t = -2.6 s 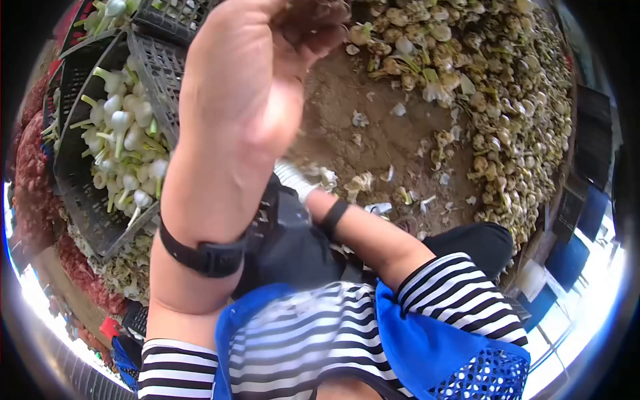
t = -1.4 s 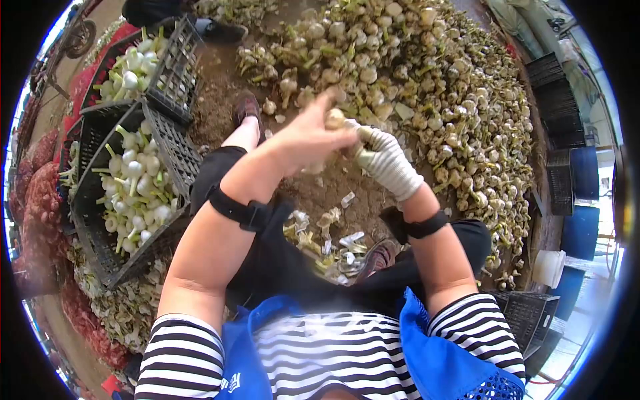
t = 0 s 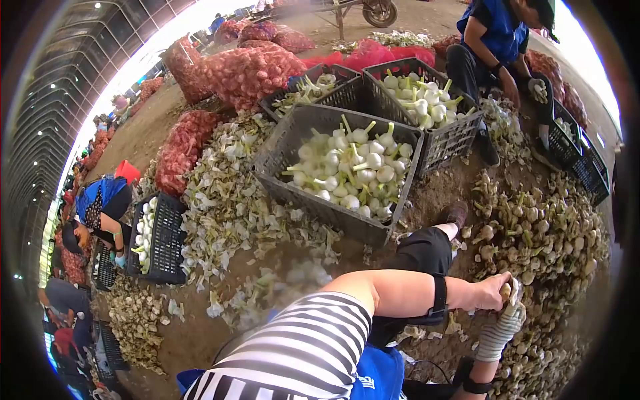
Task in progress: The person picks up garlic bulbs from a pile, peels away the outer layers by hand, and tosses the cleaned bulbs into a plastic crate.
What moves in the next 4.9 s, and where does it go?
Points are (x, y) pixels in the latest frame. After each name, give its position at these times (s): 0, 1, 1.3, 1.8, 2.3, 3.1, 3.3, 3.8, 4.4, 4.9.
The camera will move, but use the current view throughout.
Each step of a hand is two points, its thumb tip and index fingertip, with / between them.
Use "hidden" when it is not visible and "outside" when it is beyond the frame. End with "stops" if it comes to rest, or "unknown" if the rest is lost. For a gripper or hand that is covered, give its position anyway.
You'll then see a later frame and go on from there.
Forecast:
garlic bulb with long pale green stem: (507, 292) (531, 302) (525, 306) (533, 320) (532, 329) (536, 310) (531, 310) (531, 316) (528, 328) (532, 326)
left hand: (497, 309)/(512, 288) (532, 286)/(532, 304) (524, 317)/(528, 300) (526, 332)/(539, 307) (529, 337)/(536, 319) (529, 324)/(545, 298) (523, 323)/(540, 299) (525, 331)/(541, 309) (524, 335)/(540, 314) (533, 330)/(541, 312)
right hand: (497, 307)/(513, 291) (539, 309)/(546, 301) (532, 316)/(541, 306) (527, 328)/(546, 319) (538, 338)/(542, 329) (542, 324)/(545, 319) (528, 325)/(538, 319) (528, 333)/(535, 325) (539, 333)/(538, 328) (545, 347)/(544, 339)

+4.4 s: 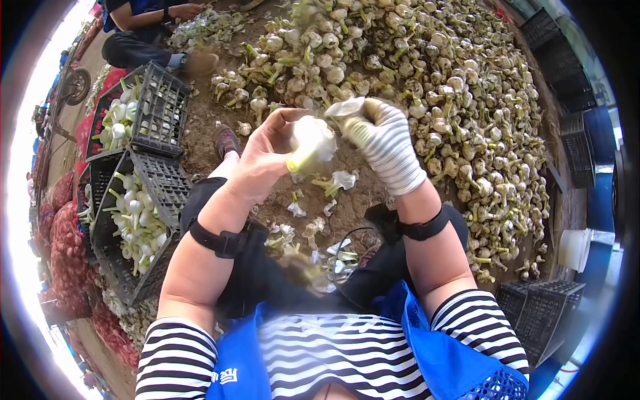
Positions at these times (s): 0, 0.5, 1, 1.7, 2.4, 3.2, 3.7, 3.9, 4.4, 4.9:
garlic bulb with long pale green stem: (313, 139) (299, 139) (312, 135) (128, 139) (149, 136) hidden hidden hidden hidden hidden
large round garlic bulb: hidden hidden hidden hidden hidden hidden (265, 147) (279, 149) (297, 146) (297, 143)
left hand: (312, 154)/(307, 111) (284, 153)/(302, 108) (300, 150)/(312, 106) (100, 160)/(129, 112) (158, 120)/(182, 105) (203, 108)/(216, 100) (268, 165)/(266, 122) (294, 177)/(281, 127) (309, 168)/(302, 123) (282, 130)/(299, 129)
right hand: (344, 116)/(337, 114) (366, 119)/(352, 116) (336, 114)/(331, 117) (298, 172)/(308, 170) (343, 116)/(347, 111) (357, 132)/(360, 128) (286, 130)/(288, 120) (313, 121)/(314, 87) (319, 154)/(301, 112) (316, 139)/(307, 100)

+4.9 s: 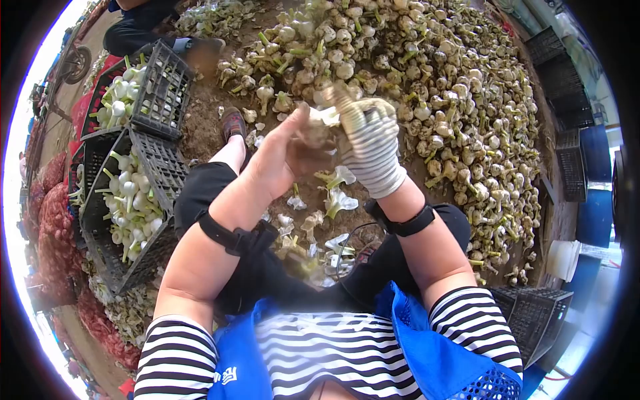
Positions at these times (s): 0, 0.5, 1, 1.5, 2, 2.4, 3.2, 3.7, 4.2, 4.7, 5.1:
large round garlic bulb: (320, 128) (316, 111) (324, 125) (303, 98) (316, 133) (328, 117) (324, 118) (293, 112) (292, 124) (296, 133) (292, 133)
left hand: (307, 113)/(321, 116) (301, 104)/(312, 111) (312, 124)/(309, 116) (269, 101)/(281, 98) (310, 111)/(306, 103) (322, 132)/(319, 98) (314, 130)/(315, 124) (313, 136)/(301, 92) (303, 137)/(299, 108) (312, 151)/(302, 117) (285, 114)/(299, 122)
right hand: (338, 126)/(337, 86) (340, 95)/(340, 88) (341, 109)/(340, 103) (351, 100)/(348, 83) (318, 127)/(309, 114) (341, 100)/(339, 97) (338, 109)/(343, 105) (355, 86)/(358, 65) (327, 129)/(318, 87) (314, 143)/(299, 97) (323, 133)/(308, 91)

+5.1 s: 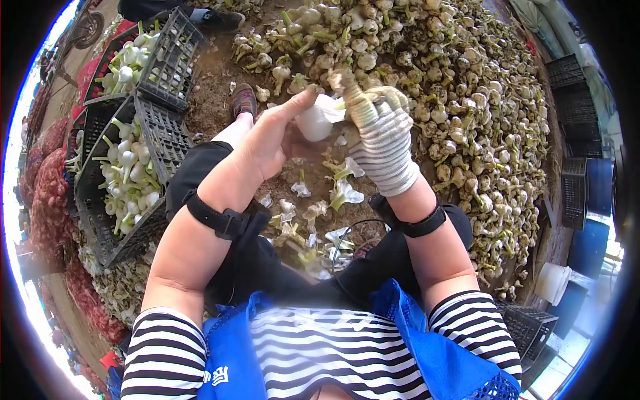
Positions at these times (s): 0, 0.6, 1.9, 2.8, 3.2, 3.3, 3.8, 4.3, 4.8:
large round garlic bulb: (316, 118) (322, 94) (318, 96) (298, 117) (297, 94) (298, 100) (302, 104) (258, 66) (138, 208)
left hand: (312, 96)/(324, 107) (294, 73)/(335, 86) (309, 106)/(305, 62) (273, 80)/(300, 87) (276, 77)/(297, 73) (287, 84)/(307, 83) (275, 86)/(300, 86) (207, 67)/(225, 57) (217, 192)/(213, 182)
right hand: (349, 122)/(343, 74) (358, 85)/(352, 80) (330, 125)/(315, 116) (314, 139)/(326, 126) (327, 115)/(323, 79) (320, 120)/(313, 93) (308, 118)/(314, 92) (340, 108)/(322, 96) (359, 124)/(349, 110)

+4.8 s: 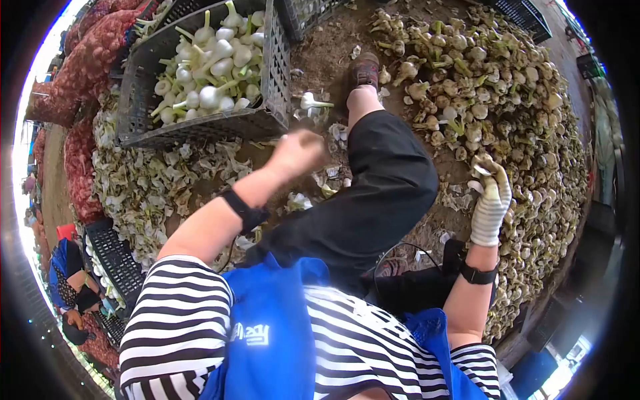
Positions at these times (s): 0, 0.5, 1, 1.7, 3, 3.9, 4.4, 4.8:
garlic bulb with long pale green stem: (309, 101) (314, 110) (189, 67) hidden hidden hidden hidden hidden
garlic bulb with dry brown stalk: hidden hidden hidden hidden (322, 233) (338, 244) (502, 154) (528, 168)
left hand: (316, 140)/(312, 127) (317, 114)/(308, 101) (272, 141)/(277, 114) (234, 205)/(237, 194) (321, 265)/(334, 206) (354, 265)/(359, 227) (498, 195)/(519, 121) (510, 175)/(540, 154)
right hand: (487, 172)/(487, 157) (460, 157)/(457, 147) (443, 160)/(439, 150) (395, 185)/(414, 190) (350, 250)/(336, 240) (343, 260)/(330, 222) (546, 212)/(531, 188) (540, 189)/(532, 172)

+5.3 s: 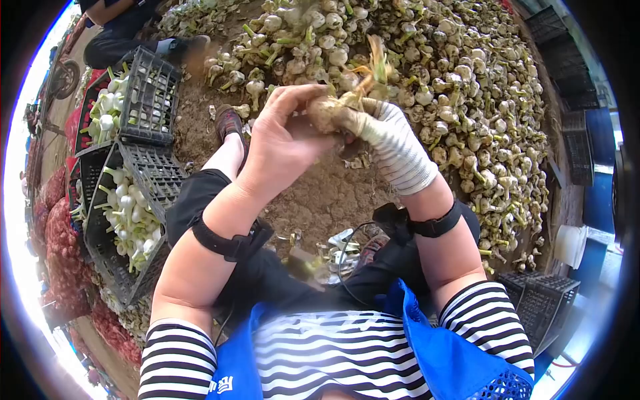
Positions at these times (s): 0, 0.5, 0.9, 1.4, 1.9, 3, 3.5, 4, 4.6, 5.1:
garlic bulb with dry brown stalk: (325, 113) (329, 118) (341, 132) (329, 138) (55, 184) hidden hidden hidden hidden hidden
small garlic bulb with green stem: hidden hidden hidden hidden hidden (307, 106) (247, 138) (303, 131) (331, 136) (337, 116)
left hand: (329, 134)/(323, 90) (335, 144)/(329, 98) (345, 156)/(341, 105) (299, 119)/(339, 119) (53, 176)/(57, 173) (167, 108)/(174, 100) (256, 158)/(261, 116) (316, 158)/(312, 113) (342, 147)/(336, 121) (353, 129)/(335, 94)
right hand: (345, 110)/(333, 113) (354, 120)/(338, 120) (360, 129)/(343, 128) (357, 165)/(341, 153) (340, 116)/(341, 126) (294, 131)/(303, 112) (283, 115)/(278, 98) (350, 119)/(360, 74) (347, 143)/(338, 107) (362, 104)/(356, 88)

